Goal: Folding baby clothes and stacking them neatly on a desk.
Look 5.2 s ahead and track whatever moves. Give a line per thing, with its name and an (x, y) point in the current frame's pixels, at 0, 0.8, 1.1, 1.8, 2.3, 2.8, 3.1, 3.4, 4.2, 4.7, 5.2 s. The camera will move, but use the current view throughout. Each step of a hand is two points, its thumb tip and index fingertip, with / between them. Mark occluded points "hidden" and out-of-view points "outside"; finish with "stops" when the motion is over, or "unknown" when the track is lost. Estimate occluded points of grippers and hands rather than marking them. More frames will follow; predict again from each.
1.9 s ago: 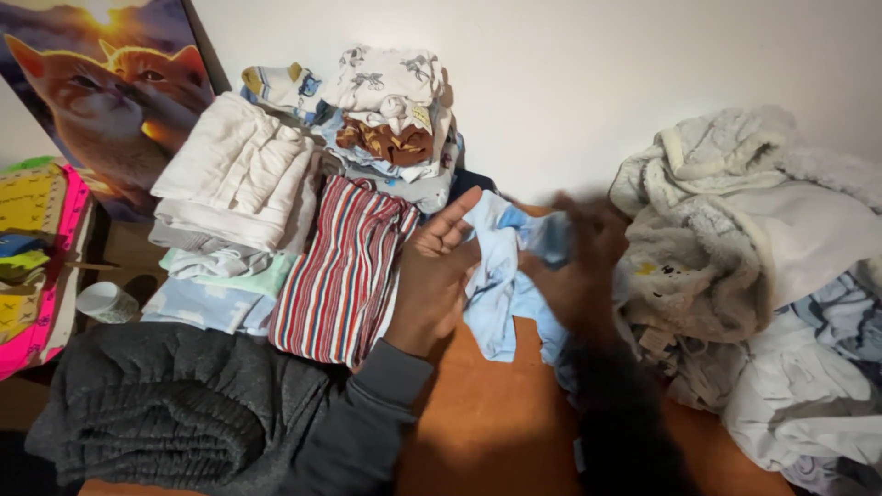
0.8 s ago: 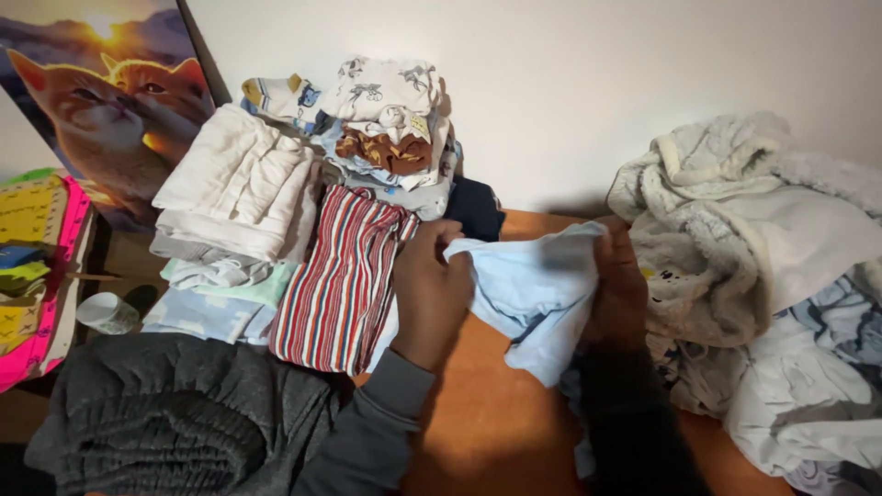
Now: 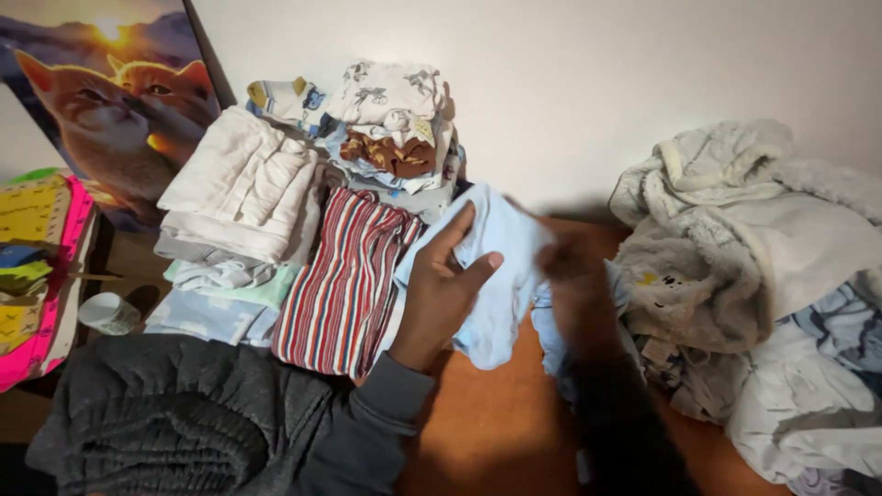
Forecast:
light blue baby onesie: (493, 269) (520, 299) (515, 305) (513, 309) (509, 319) stops
left hand: (499, 262)/(476, 205) (496, 283)/(494, 224) (501, 292)/(496, 226) (492, 271)/(481, 263) (489, 272)/(488, 265) (497, 279)/(490, 279) (490, 253)/(488, 260) (487, 275)/(492, 278) (489, 271)/(492, 261) (499, 272)/(493, 248) (506, 272)/(501, 244)
right hand: (528, 263)/(534, 262) (566, 240)/(572, 232) (501, 299)/(512, 265) (513, 277)/(507, 278) (510, 282)/(502, 301) (509, 290)/(504, 271) (510, 280)/(508, 271) (507, 292)/(501, 279) (507, 302)/(505, 285) (514, 283)/(519, 277) (518, 273)/(530, 266)

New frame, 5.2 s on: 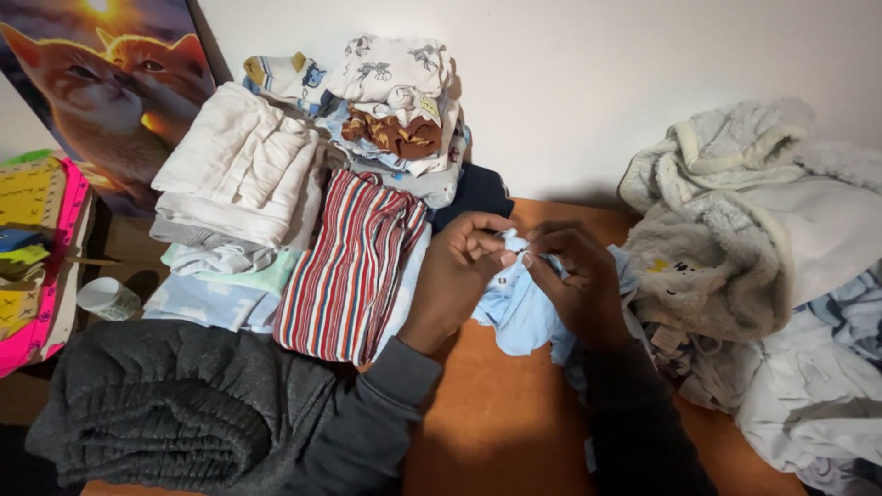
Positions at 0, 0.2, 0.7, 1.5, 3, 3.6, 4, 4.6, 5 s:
left hand: (514, 257)/(509, 228) (527, 266)/(513, 225) (517, 276)/(500, 200) (516, 267)/(506, 212) (510, 251)/(502, 246) (515, 250)/(504, 245) (522, 263)/(499, 235) (489, 239)/(504, 220) (526, 291)/(512, 260)
right hand: (526, 258)/(538, 251) (530, 264)/(542, 251) (524, 261)/(532, 253) (526, 262)/(537, 257) (523, 255)/(524, 257) (524, 265)/(527, 256) (520, 275)/(531, 265) (543, 271)/(549, 252) (543, 299)/(544, 271)

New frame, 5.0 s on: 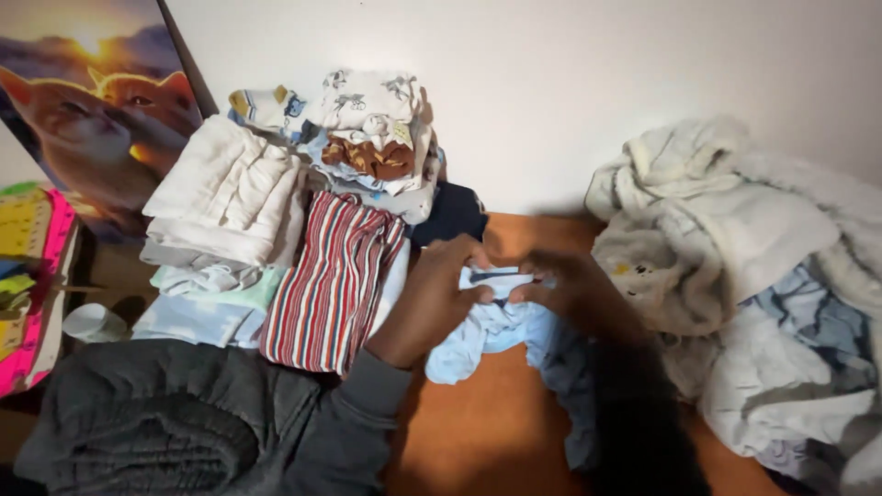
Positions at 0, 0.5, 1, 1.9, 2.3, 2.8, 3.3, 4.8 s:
light blue baby onesie: (493, 321) (514, 271) (518, 229) (505, 244) (497, 211) (500, 318) (504, 326) (507, 319)
left hand: (498, 297)/(483, 268) (477, 209)/(483, 205) (438, 161)/(465, 147) (439, 155)/(450, 126) (412, 165)/(447, 144) (455, 304)/(441, 289) (483, 302)/(477, 294) (425, 263)/(406, 251)
right hand: (515, 304)/(516, 278) (554, 264)/(564, 239) (606, 181)/(601, 153) (621, 196)/(616, 194) (618, 213)/(626, 195) (537, 275)/(546, 256) (549, 332)/(533, 270) (581, 275)/(590, 273)

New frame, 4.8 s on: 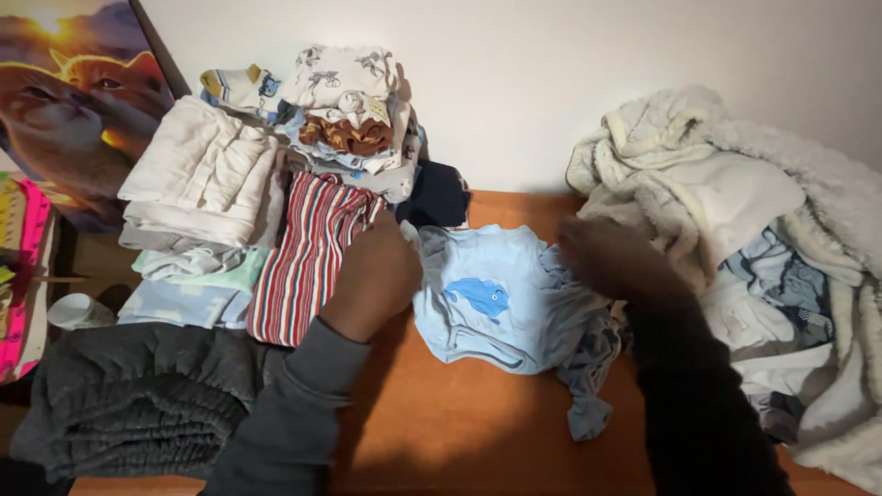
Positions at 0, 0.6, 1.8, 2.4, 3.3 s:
light blue baby onesie: (493, 296) (472, 313) (497, 304) (463, 300) (480, 305)
left hand: (410, 244)/(391, 232) (396, 252)/(398, 244) (424, 341)/(424, 328) (518, 373)/(515, 354) (458, 392)/(453, 344)
right hand: (565, 251)/(573, 248) (431, 267)/(433, 255) (573, 313)/(578, 275) (517, 315)/(493, 302) (533, 312)/(526, 295)

